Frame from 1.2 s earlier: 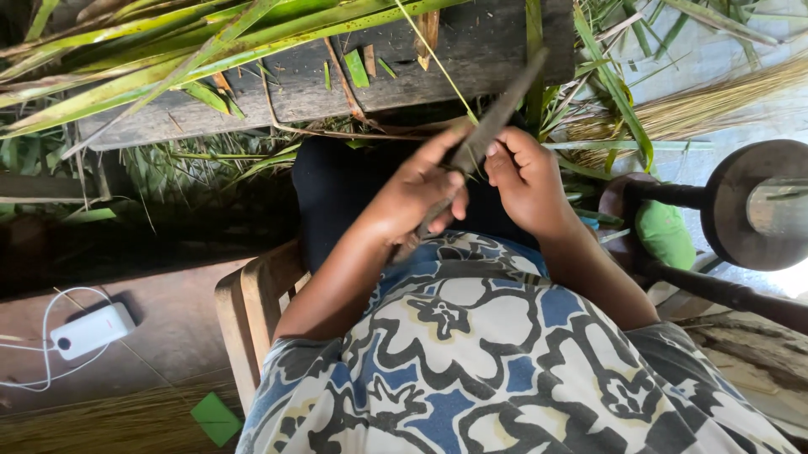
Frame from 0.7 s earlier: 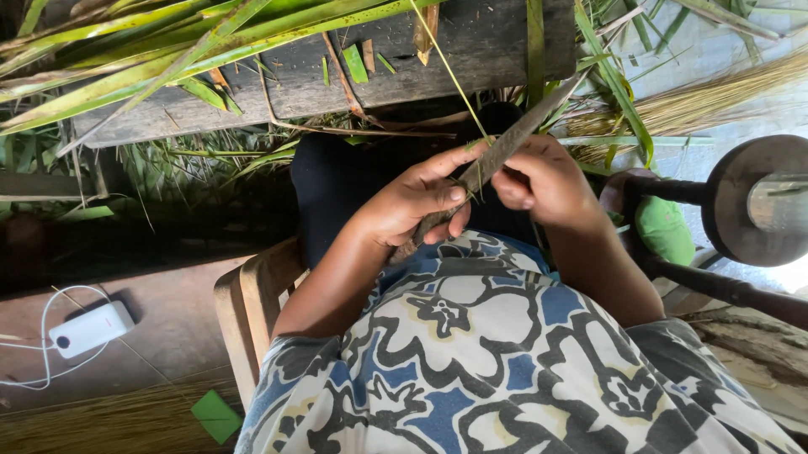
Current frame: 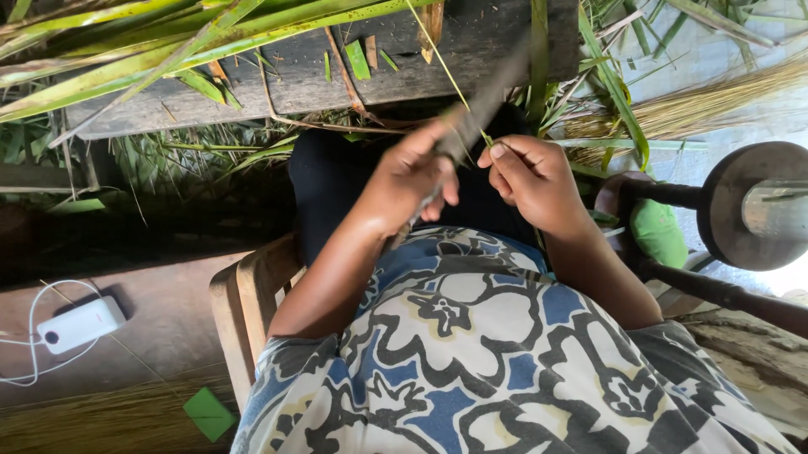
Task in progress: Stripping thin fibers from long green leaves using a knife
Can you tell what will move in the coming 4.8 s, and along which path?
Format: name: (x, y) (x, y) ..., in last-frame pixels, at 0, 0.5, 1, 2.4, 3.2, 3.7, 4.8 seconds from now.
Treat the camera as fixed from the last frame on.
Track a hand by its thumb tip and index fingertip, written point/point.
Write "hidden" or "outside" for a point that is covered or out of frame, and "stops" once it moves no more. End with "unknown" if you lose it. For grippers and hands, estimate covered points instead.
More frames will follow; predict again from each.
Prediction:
long metal knife: (460, 139) (481, 154) (452, 129) (476, 145) (478, 155) (484, 169) (432, 130)
thin yellow-green leaf rib: (448, 73) (448, 64) (444, 65) (425, 62) (433, 66) (445, 75) (427, 71)
left hand: (444, 165)/(458, 111) (461, 184)/(476, 127) (437, 165)/(443, 98) (462, 170)/(469, 122) (461, 184)/(475, 131) (458, 199)/(483, 143) (428, 152)/(431, 94)
right hand: (495, 148)/(481, 164) (494, 142)/(487, 173) (495, 142)/(481, 146) (489, 146)/(487, 167) (484, 146)/(475, 171) (497, 161)/(481, 159) (494, 154)/(485, 140)

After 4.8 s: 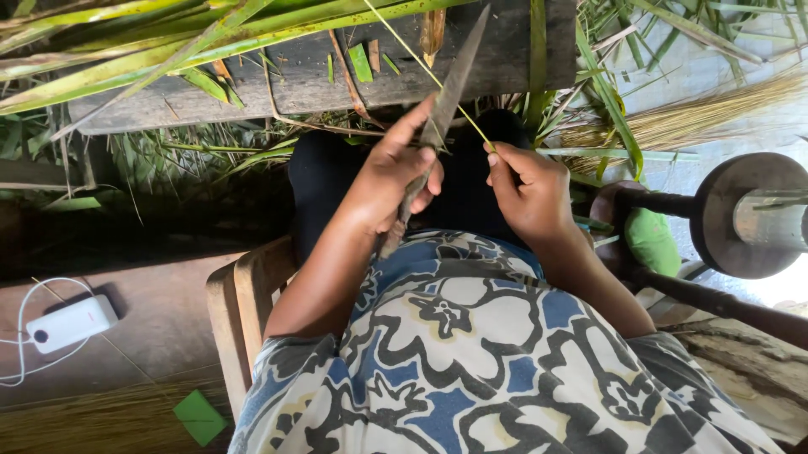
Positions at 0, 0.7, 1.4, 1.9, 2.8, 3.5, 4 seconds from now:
long metal knife: (434, 131) (450, 140) (429, 121) (460, 143) (488, 164) (496, 156) (432, 117)
thin yellow-green leaf rib: (431, 74) (427, 80) (443, 77) (437, 83) (436, 58) (449, 28) (421, 28)
left hand: (431, 153)/(434, 96) (441, 167)/(449, 106) (425, 153)/(418, 94) (448, 167)/(459, 112) (467, 190)/(488, 138) (474, 184)/(493, 134) (427, 144)/(432, 84)
right hand: (495, 155)/(486, 142) (490, 175)/(476, 168) (495, 170)/(482, 167) (497, 174)/(478, 174) (495, 152)/(496, 187) (513, 147)/(507, 184) (499, 157)/(481, 161)

